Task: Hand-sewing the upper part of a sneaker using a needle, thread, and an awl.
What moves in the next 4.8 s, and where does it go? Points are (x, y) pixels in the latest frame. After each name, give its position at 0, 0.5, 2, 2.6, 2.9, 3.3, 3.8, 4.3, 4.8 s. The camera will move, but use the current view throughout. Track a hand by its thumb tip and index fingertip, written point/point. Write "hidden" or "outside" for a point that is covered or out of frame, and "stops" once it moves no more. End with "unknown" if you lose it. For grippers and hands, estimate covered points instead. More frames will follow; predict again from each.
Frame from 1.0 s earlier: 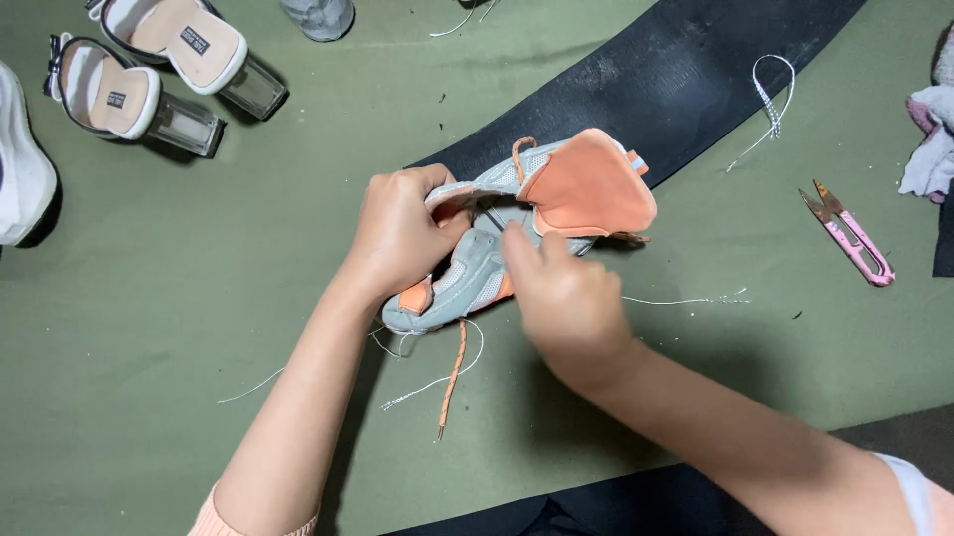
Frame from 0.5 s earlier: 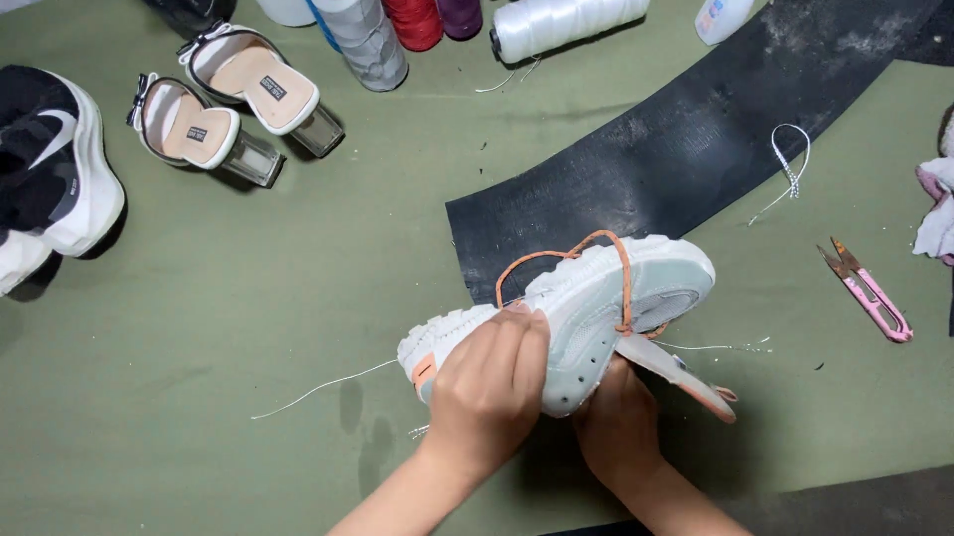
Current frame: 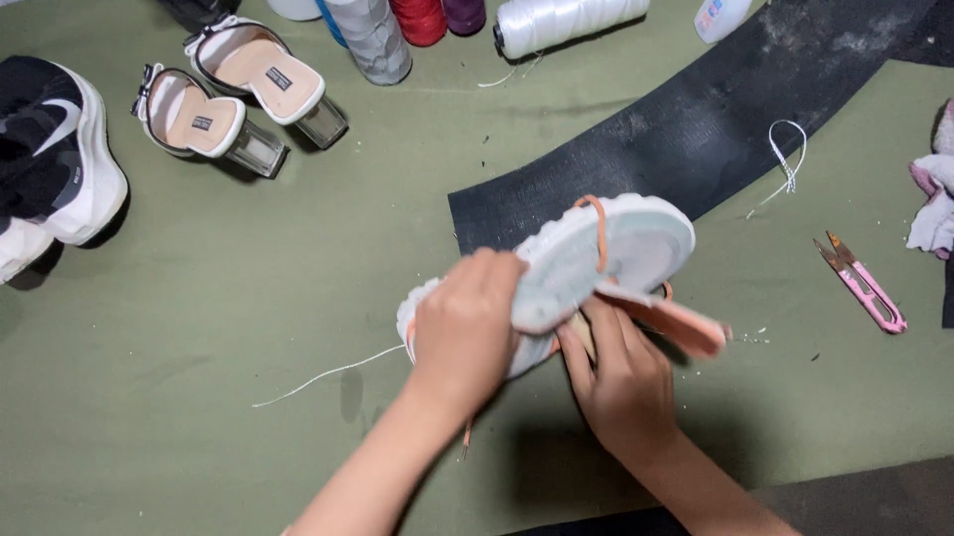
grey and orange sneaker: (555, 283) (534, 262) (545, 271) (553, 271) (550, 274) (553, 273) (556, 309) (566, 327) (561, 326)
awl with wooden handle: (581, 333) (553, 276) (543, 267) (545, 270) (545, 274) (540, 275) hidden hidden hidden
left hand: (502, 279)/(512, 282) (492, 245)/(493, 240) (511, 240)/(498, 248) (502, 240)/(498, 245) (494, 244)/(496, 247) (495, 250)/(496, 250) (497, 296)/(504, 316) (525, 342)/(538, 320) (518, 405)/(533, 313)
right hand: (571, 329)/(585, 303) (549, 278)/(557, 273) (541, 267)/(538, 251) (547, 278)/(550, 260) (555, 280)/(551, 268) (552, 306)/(556, 275) (577, 353)/(576, 331) (585, 381)/(580, 376) (576, 371)/(568, 364)

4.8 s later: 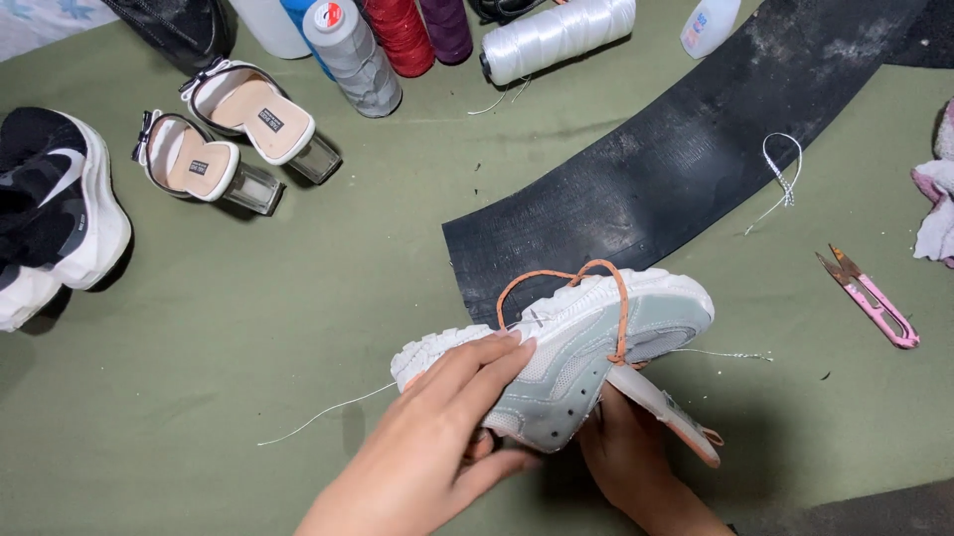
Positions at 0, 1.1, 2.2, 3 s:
grey and orange sneaker: (563, 354) (566, 360) (571, 360) (558, 306)
white sewing thread: (328, 409) (345, 409) (353, 407) (372, 384)
left hand: (520, 443)/(531, 348) (522, 326)/(522, 324) (493, 360)/(524, 326) (552, 350)/(520, 289)
right hand: (582, 397)/(573, 389) (585, 407)/(575, 388) (584, 409)/(580, 382) (560, 353)/(556, 343)

